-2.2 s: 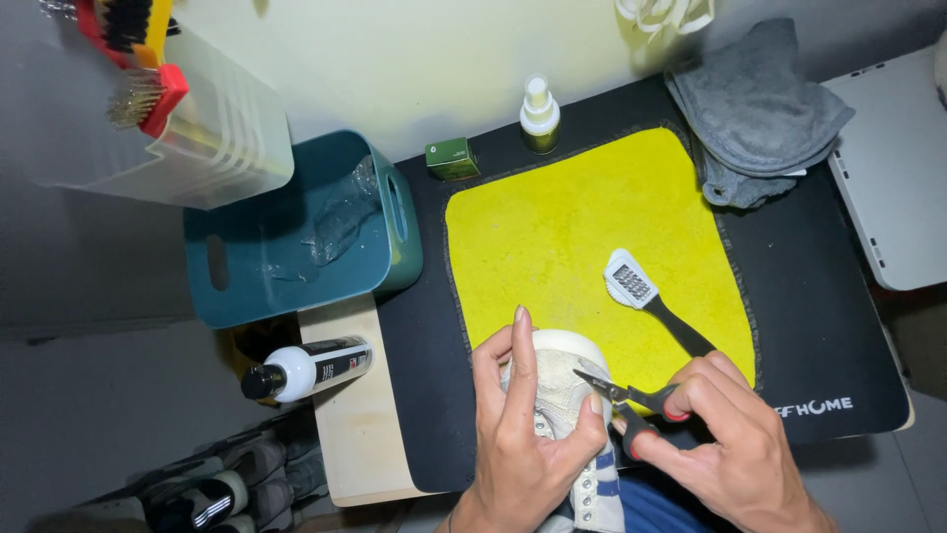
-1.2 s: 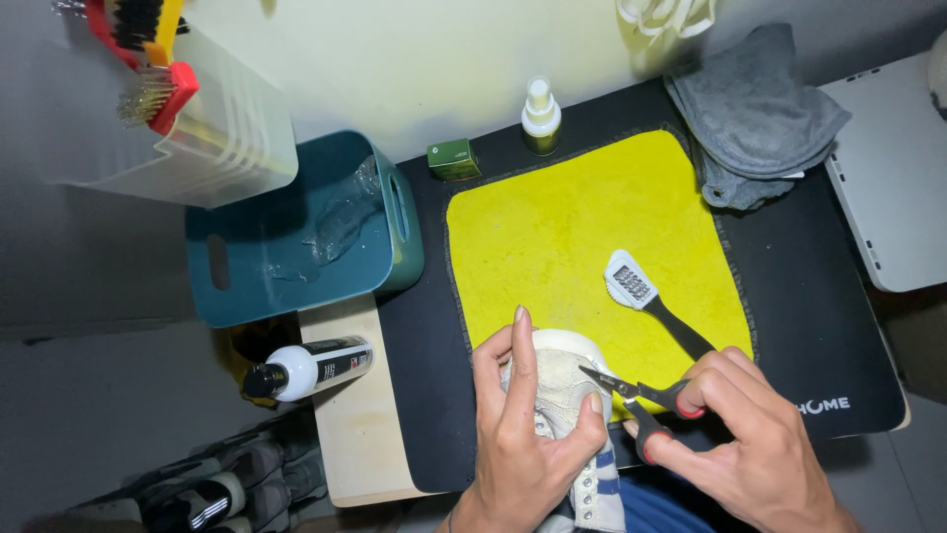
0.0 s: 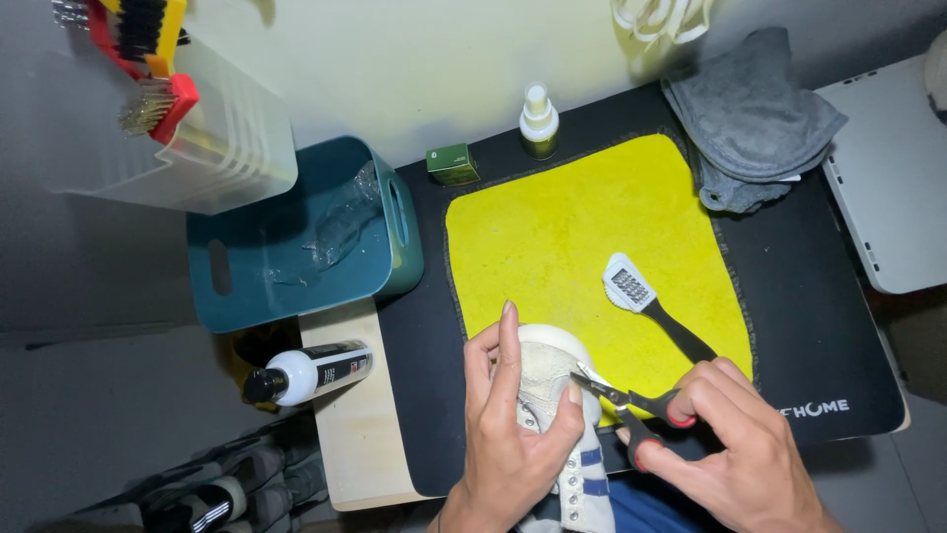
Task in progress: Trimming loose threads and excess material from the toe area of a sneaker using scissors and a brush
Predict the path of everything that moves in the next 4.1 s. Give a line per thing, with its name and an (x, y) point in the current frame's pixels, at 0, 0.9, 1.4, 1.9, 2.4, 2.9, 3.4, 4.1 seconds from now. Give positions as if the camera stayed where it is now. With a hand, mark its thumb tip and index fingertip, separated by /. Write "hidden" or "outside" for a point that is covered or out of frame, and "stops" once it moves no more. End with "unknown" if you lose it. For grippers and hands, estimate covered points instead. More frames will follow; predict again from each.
white sneaker with blue stripes: (570, 447) (571, 449) (574, 450) (578, 451) (556, 435) (538, 418) (534, 416) (537, 425)
scissors with black and red handles: (626, 401) (626, 398) (629, 403) (635, 404) (675, 370) (610, 368) (623, 352) (622, 368)
left hand: (578, 391)/(513, 308) (584, 396)/(520, 316) (586, 397)/(521, 317) (587, 401)/(526, 317) (566, 383)/(521, 295) (552, 338)/(519, 300) (509, 322)/(521, 302) (559, 366)/(517, 312)
right hand: (636, 443)/(676, 431) (637, 424)/(682, 428) (639, 438)/(685, 427) (647, 440)/(695, 429) (648, 410)/(681, 401) (583, 404)/(591, 375) (595, 386)/(599, 369) (591, 403)/(597, 382)

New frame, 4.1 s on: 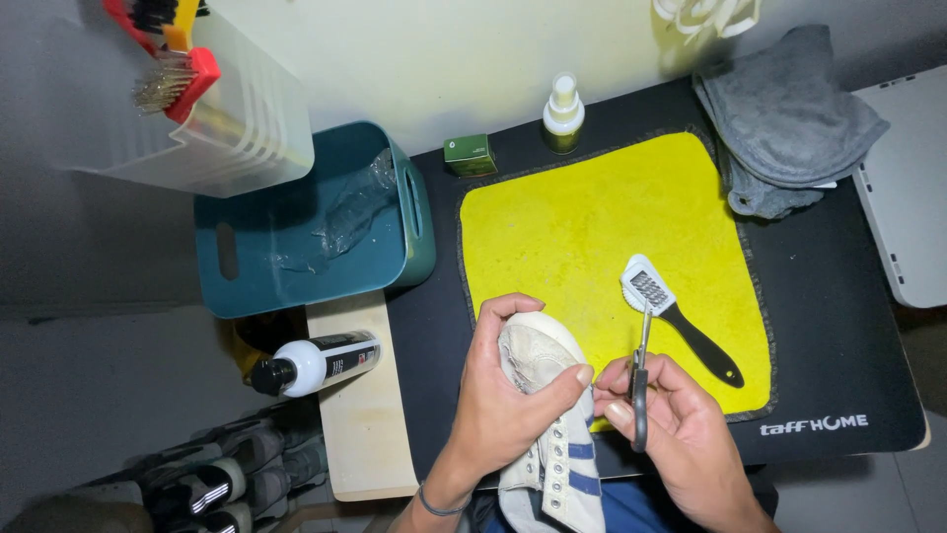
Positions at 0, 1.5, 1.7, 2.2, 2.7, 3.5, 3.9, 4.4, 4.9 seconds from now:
scissors with black and red handles: (641, 373) (639, 378) (641, 379) (644, 379) (663, 364) (708, 284) stops
white suede brush with black handle: (670, 311) (670, 311) (670, 311) (670, 311) (670, 311) (670, 311) (667, 315) (627, 351) (609, 370)
left hand: (580, 370)/(537, 312) (508, 316)/(534, 308) (594, 380)/(537, 305) (562, 342)/(555, 310) (498, 313)/(534, 309) (571, 391)/(530, 303) (563, 384)/(541, 298) (571, 375)/(545, 300) (563, 373)/(543, 303)
right hand: (608, 407)/(614, 386) (608, 411)/(611, 394) (609, 413)/(611, 389) (611, 412)/(614, 391) (636, 403)/(651, 385) (717, 333)/(764, 341) (666, 341)/(690, 326) (631, 381)/(630, 351) (615, 394)/(610, 370)

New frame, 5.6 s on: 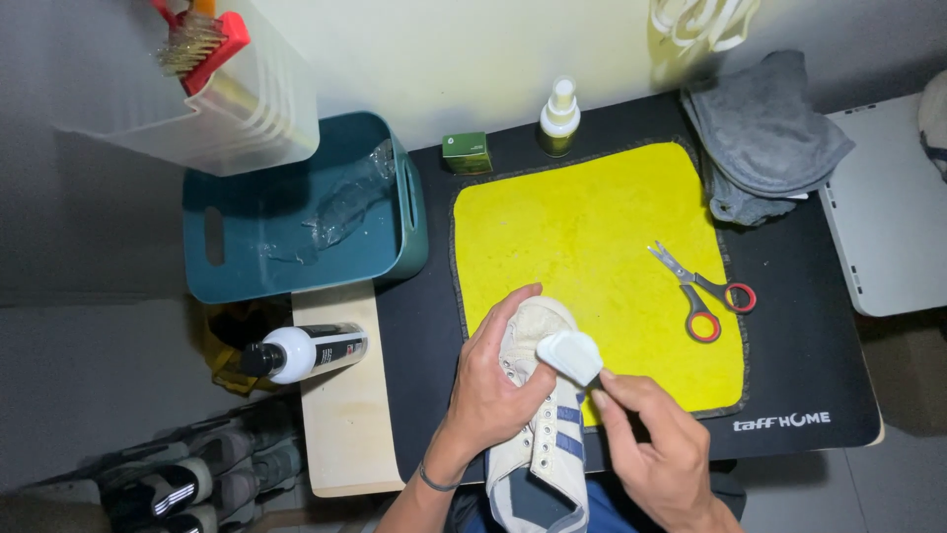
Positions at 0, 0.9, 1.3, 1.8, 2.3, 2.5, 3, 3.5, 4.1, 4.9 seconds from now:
white suede brush with black handle: (598, 382) (610, 370) (571, 379) (578, 380) (590, 361) (597, 373) (637, 336) (578, 355) (618, 347) (653, 340)
right hand: (596, 401)/(603, 379) (607, 387)/(618, 365) (577, 407)/(575, 382) (589, 402)/(583, 377) (597, 377)/(577, 374) (602, 382)/(585, 395) (643, 347)/(623, 365) (588, 361)/(575, 381) (629, 356)/(612, 375) (665, 348)/(643, 368)

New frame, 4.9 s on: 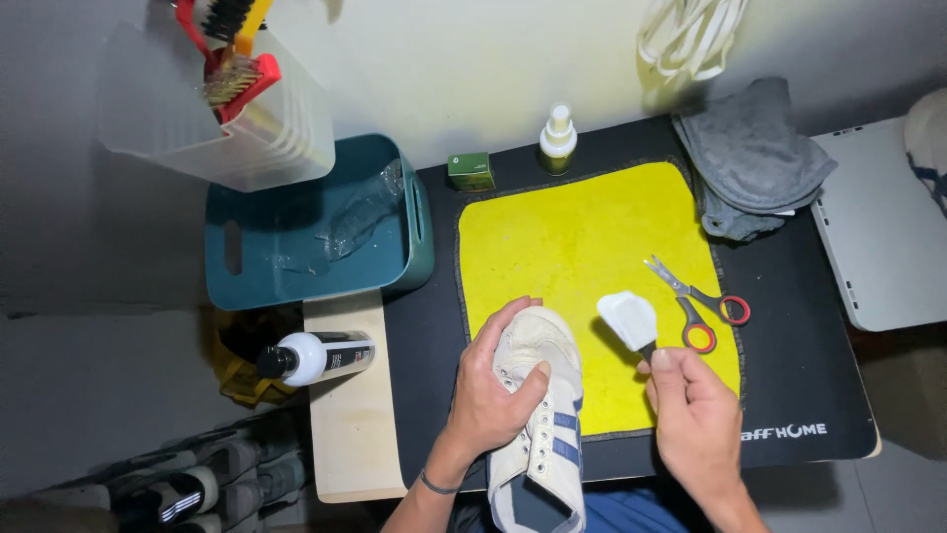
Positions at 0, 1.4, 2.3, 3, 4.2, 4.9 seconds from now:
white suede brush with black handle: (648, 349) (598, 357) (623, 347) (629, 376) (603, 412) (620, 386)
left hand: (551, 367)/(530, 305) (551, 365)/(531, 305) (550, 365)/(529, 304) (549, 367)/(529, 306) (544, 363)/(528, 305) (521, 366)/(509, 301)
right hand: (660, 357)/(639, 378) (603, 382)/(608, 353) (625, 375)/(635, 349) (626, 402)/(641, 376) (606, 437)/(613, 407) (621, 404)/(616, 411)

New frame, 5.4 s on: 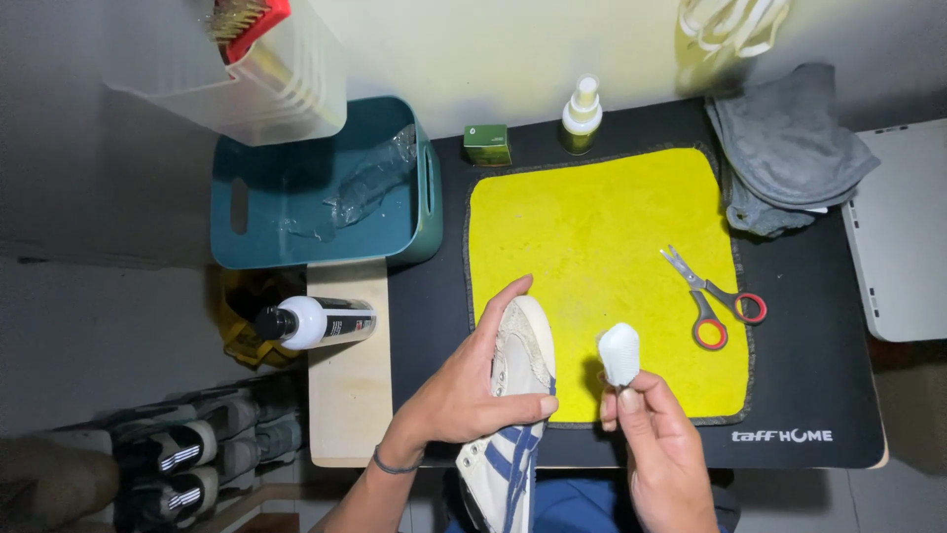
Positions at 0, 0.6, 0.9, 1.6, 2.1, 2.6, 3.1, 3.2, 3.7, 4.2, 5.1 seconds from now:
white sneaker with blue stripes: (512, 417) (508, 419) (511, 416) (515, 419) (519, 418) (535, 419) stops
white suede brush with black handle: (621, 388) (599, 383) (596, 405) (620, 377) (606, 393) (633, 378) (634, 388) (619, 393) (653, 388) (622, 376) (631, 360)
left hand: (555, 404)/(533, 285) (552, 400)/(532, 285) (550, 401)/(532, 285) (559, 398)/(537, 289) (560, 399)/(539, 288) (583, 390)/(544, 293) stops
right hand: (628, 396)/(610, 392) (599, 396)/(598, 412) (593, 415)/(582, 420) (618, 386)/(605, 394) (607, 407)/(594, 413) (633, 390)/(618, 400) (630, 399)/(613, 406) (616, 408)/(602, 417) (647, 401)/(633, 408) (619, 388)/(609, 400) (630, 376)/(619, 392)

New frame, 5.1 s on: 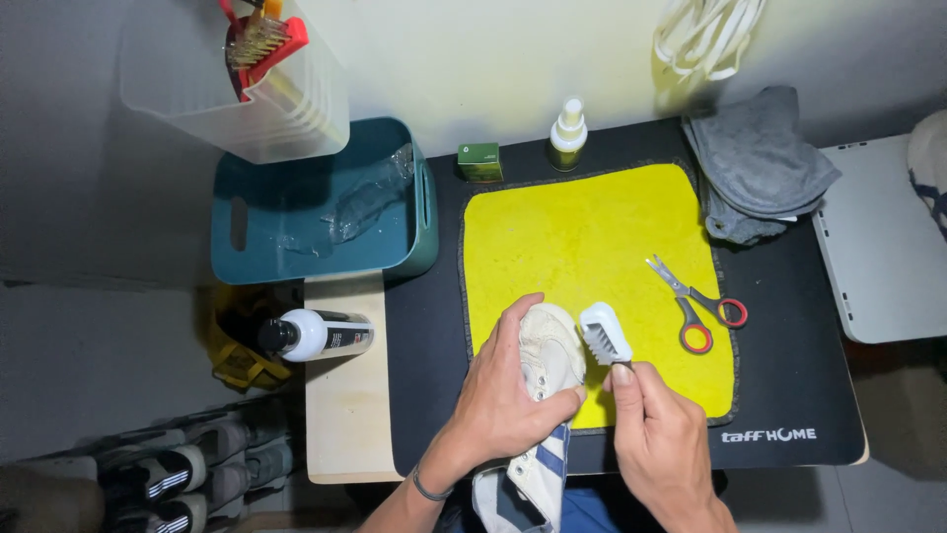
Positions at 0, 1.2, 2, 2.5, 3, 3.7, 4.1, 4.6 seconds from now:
white sneaker with blue stripes: (534, 422) (537, 421) (538, 420) (536, 418) (534, 417) (525, 419) (518, 419) (532, 400)
white suede brush with black handle: (621, 363) (624, 352) (620, 328) (655, 349) (624, 384) (633, 302) (596, 279) (593, 286)
left hand: (580, 392)/(539, 301) (584, 391)/(543, 300) (581, 392)/(543, 300) (582, 393)/(540, 301) (577, 392)/(538, 302) (566, 393)/(533, 301) (556, 393)/(527, 301) (568, 370)/(537, 279)
right hand: (620, 378)/(611, 394) (624, 367)/(617, 385) (622, 345)/(628, 369) (654, 363)/(640, 388) (621, 399)/(611, 420) (637, 329)/(643, 300) (613, 310)/(620, 282) (701, 330)/(720, 305)

